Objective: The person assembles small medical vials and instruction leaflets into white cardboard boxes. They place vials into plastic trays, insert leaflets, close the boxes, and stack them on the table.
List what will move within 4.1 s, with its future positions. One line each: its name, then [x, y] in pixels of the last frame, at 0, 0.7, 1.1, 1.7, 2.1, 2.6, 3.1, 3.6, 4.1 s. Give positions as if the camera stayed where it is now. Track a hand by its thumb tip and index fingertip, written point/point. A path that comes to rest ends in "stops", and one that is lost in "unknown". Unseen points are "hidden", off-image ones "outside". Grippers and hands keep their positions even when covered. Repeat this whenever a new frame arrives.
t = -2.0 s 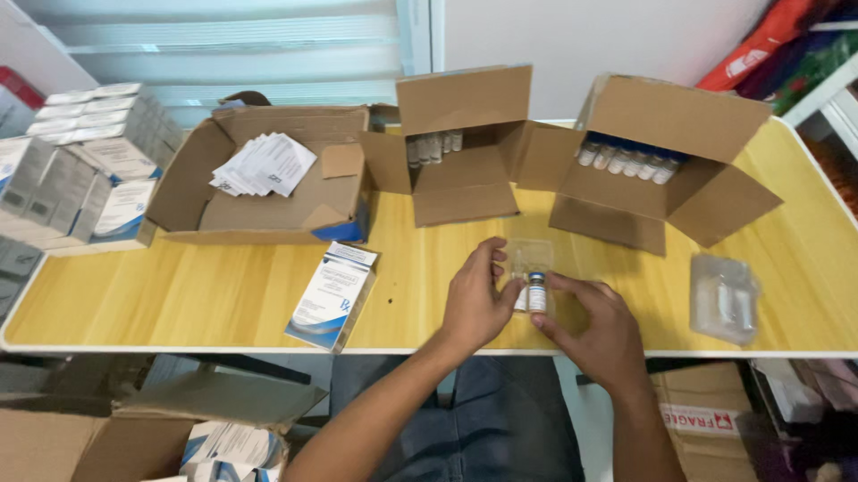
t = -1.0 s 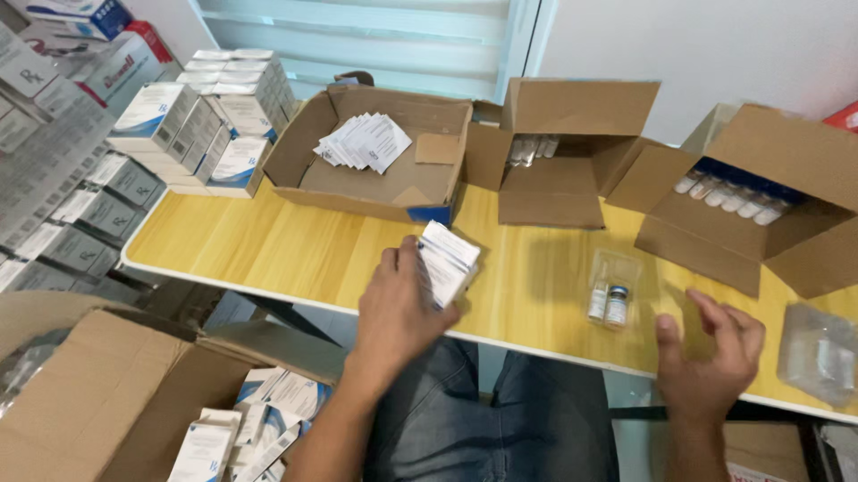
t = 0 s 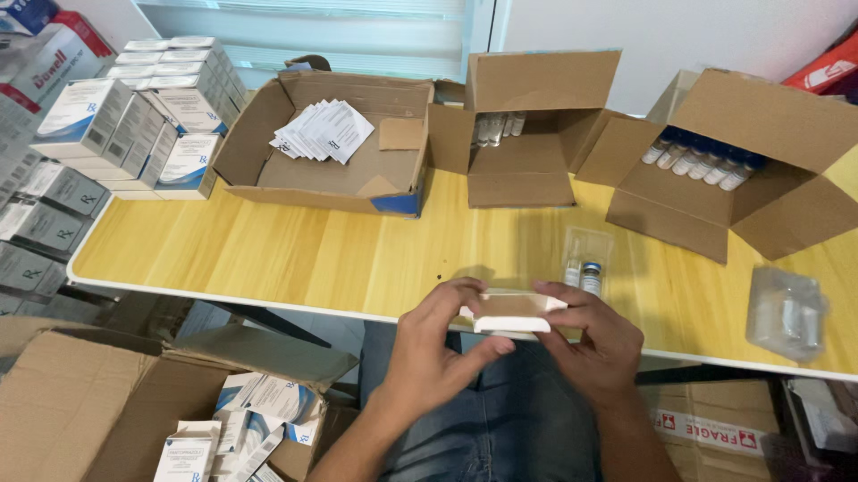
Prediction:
white and blue medicine carton: [512, 316] [511, 295] [508, 285] [503, 280] [484, 287] [472, 301] [510, 313] [517, 309] [520, 311]
clear plastic tray with vials: [586, 262] [586, 262] [586, 262] [586, 262] [586, 262] [593, 266] [606, 272] [594, 294] [600, 297]
left hand: [506, 336]/[479, 306] [479, 300]/[476, 280] [480, 287]/[477, 260] [515, 304]/[471, 255] [522, 310]/[467, 245] [500, 340]/[498, 267] [539, 345]/[508, 269] [546, 338]/[526, 264] [552, 342]/[530, 267]
right hand: [532, 323]/[550, 316] [554, 309]/[552, 298] [534, 307]/[551, 295] [523, 309]/[536, 300] [532, 340]/[527, 320] [592, 272]/[626, 230] [605, 280]/[639, 237] [593, 301]/[634, 252] [598, 308]/[639, 263]

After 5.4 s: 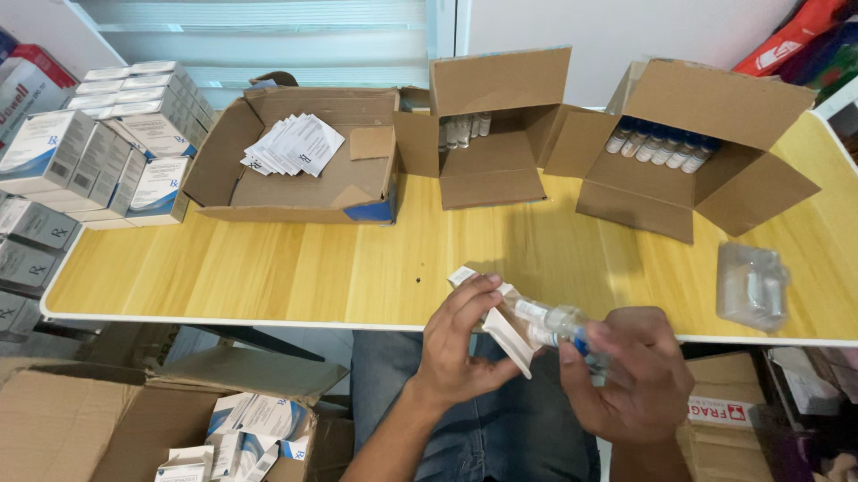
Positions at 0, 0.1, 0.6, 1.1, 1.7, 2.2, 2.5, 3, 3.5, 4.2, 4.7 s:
white and blue medicine carton: [496, 325] [498, 326] [497, 323] [507, 322] [498, 300] [485, 296] [484, 296] [485, 297] [491, 303] [493, 308] [493, 323]
clear plastic tray with vials: [560, 329] [552, 331] [550, 322] [536, 307] [507, 280] [489, 280] [489, 280] hidden hidden hidden [495, 312]
left hand: [537, 350]/[497, 296] [533, 346]/[498, 293] [538, 348]/[499, 296] [537, 334]/[500, 287] [532, 309]/[481, 266] [523, 308]/[461, 267] [520, 308]/[459, 269] [515, 314]/[461, 273] [512, 315]/[463, 280] [512, 324]/[465, 289] [514, 335]/[450, 309]
right hand: [564, 340]/[596, 324] [558, 346]/[580, 332] [553, 329]/[576, 298] [537, 318]/[553, 273] [530, 297]/[517, 266] [524, 303]/[509, 280] [521, 306]/[510, 290] [518, 314]/[508, 296] [517, 320]/[500, 292] [510, 325]/[503, 302] [509, 337]/[538, 319]

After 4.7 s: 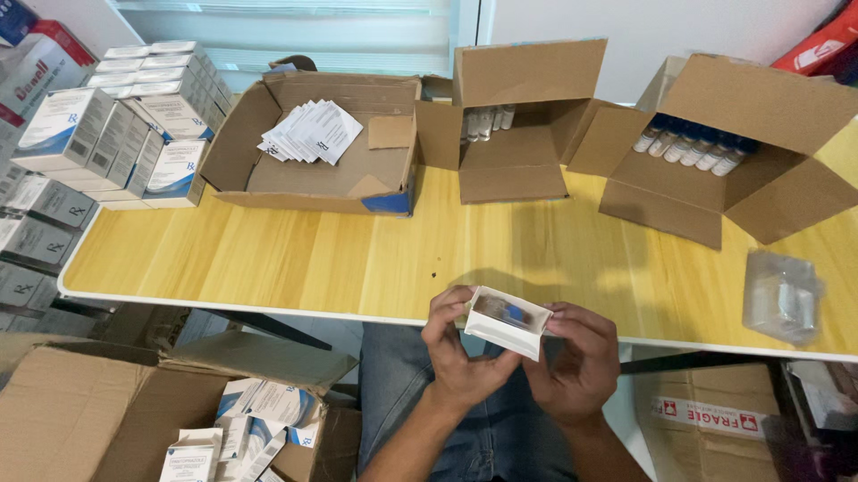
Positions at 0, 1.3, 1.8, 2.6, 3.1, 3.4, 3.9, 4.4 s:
white and blue medicine carton: [507, 324] [469, 287] [473, 289] [477, 297] [454, 278] [432, 272] [413, 273] [413, 273]
clear plastic tray with vials: [511, 313] hidden hidden hidden [552, 284] [555, 283] [541, 271] [541, 271]
folded white Rx leaflet: [334, 133] [334, 133] [334, 133] [334, 133] [334, 133] [334, 133] [329, 124] [328, 115]
left hand: [529, 337]/[465, 308] [476, 313]/[491, 249] [478, 319]/[491, 244] [481, 333]/[496, 256] [460, 313]/[473, 246] [446, 307]/[453, 237] [326, 128]/[303, 111] [304, 122]/[295, 112]
right hand: [523, 339]/[555, 322] [501, 298]/[498, 285] [504, 293]/[500, 286] [530, 287]/[525, 287] [571, 277]/[571, 257] [579, 274]/[592, 260] [568, 280]/[587, 260] [569, 283]/[589, 262]

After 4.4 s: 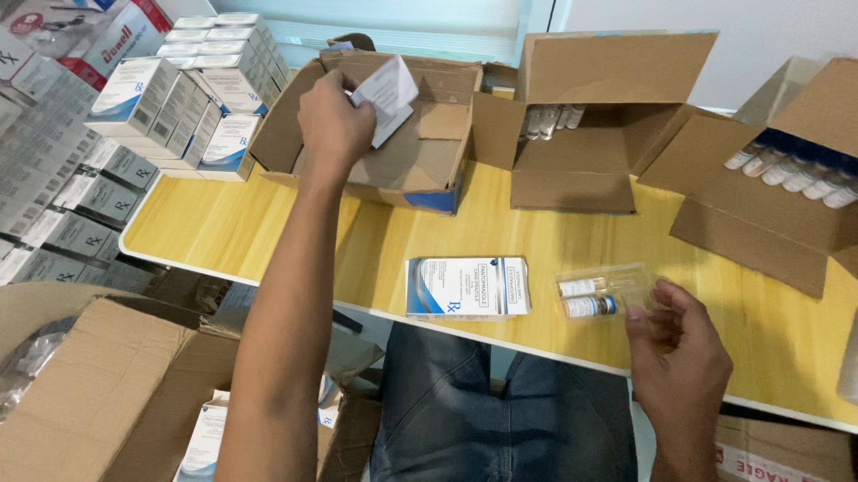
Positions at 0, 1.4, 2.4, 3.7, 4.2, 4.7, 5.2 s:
white and blue medicine carton: [466, 287] [466, 287] [466, 287] [537, 298] [538, 298] [531, 301] [542, 304]
clear plastic tray with vials: [603, 292] [613, 310] [604, 283] [602, 318] [593, 333] [592, 332] [598, 325]
folded white Rx leaflet: [386, 99] [617, 294] [604, 308] [614, 310] [606, 325] [603, 326] [609, 322]
left hand: [361, 105]/[353, 93] [584, 327]/[588, 295] [568, 332]/[546, 256] [556, 299]/[563, 259] [556, 296]/[566, 263] [558, 298]/[563, 258] [559, 301]/[572, 264]
right hand: [634, 310]/[661, 289] [626, 295]/[639, 277] [584, 329]/[593, 287] [582, 331]/[601, 289] [579, 353]/[589, 311] [576, 354]/[587, 311] [583, 351]/[587, 316]

